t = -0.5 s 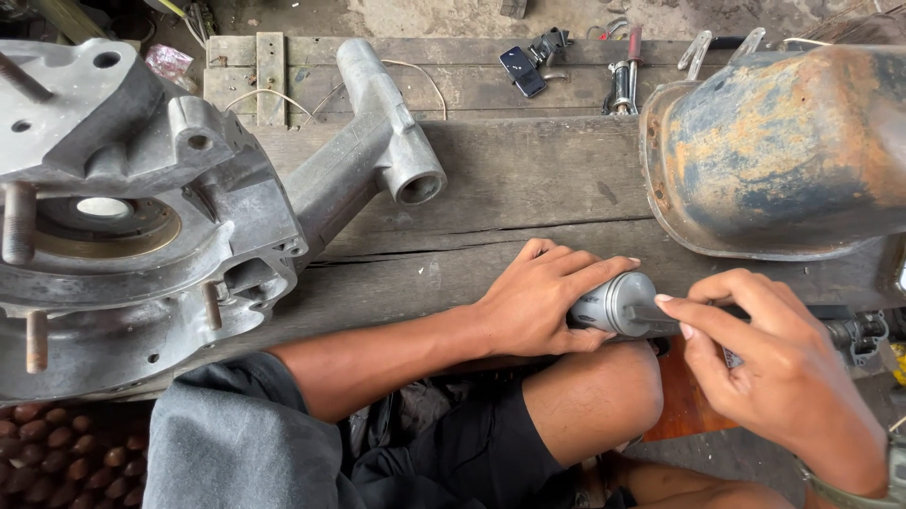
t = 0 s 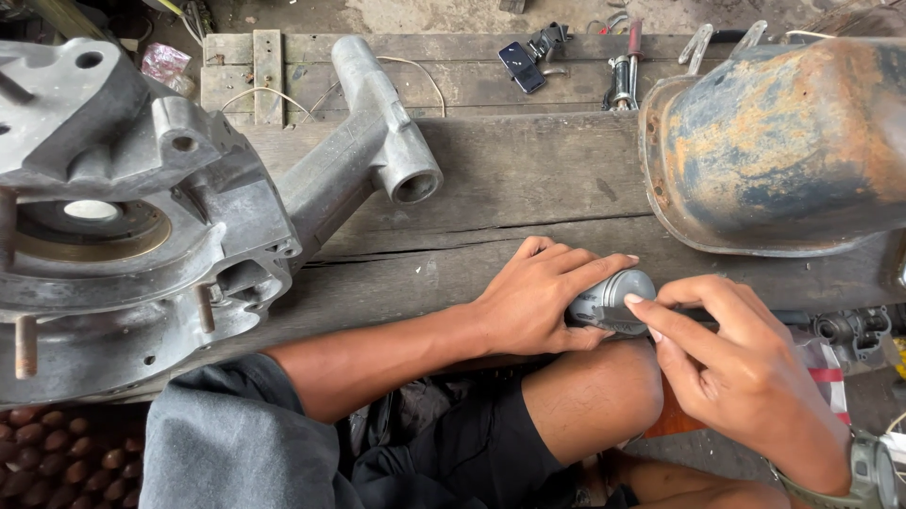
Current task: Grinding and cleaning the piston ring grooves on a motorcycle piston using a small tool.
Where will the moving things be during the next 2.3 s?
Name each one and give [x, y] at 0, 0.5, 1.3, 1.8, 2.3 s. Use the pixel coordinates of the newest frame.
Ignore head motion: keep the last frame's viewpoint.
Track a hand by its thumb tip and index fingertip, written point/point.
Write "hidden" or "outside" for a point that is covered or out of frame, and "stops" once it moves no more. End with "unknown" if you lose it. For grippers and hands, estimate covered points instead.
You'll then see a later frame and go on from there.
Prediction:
small flat metal file: [655, 315] [676, 318] [685, 314] [655, 312] [675, 317]
right hand: [669, 339]/[640, 310] [688, 342]/[658, 312] [694, 335]/[670, 305] [670, 332]/[645, 305] [685, 338]/[659, 312]

